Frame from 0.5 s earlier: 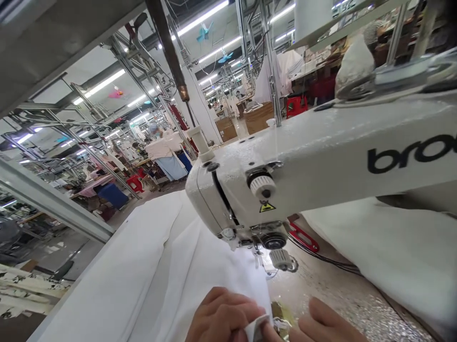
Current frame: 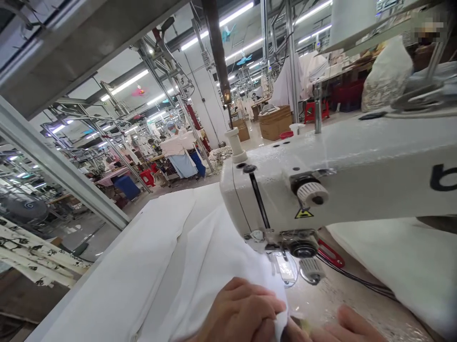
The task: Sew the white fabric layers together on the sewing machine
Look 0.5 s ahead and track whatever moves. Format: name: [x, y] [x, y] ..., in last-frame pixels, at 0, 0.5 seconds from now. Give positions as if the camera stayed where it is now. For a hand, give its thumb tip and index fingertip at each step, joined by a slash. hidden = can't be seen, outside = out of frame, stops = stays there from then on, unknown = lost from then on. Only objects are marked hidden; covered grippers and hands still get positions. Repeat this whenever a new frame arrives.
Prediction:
white fabric layers: [225, 280] [236, 305]
left hand: [272, 318]/[287, 319] [260, 283]/[269, 280]

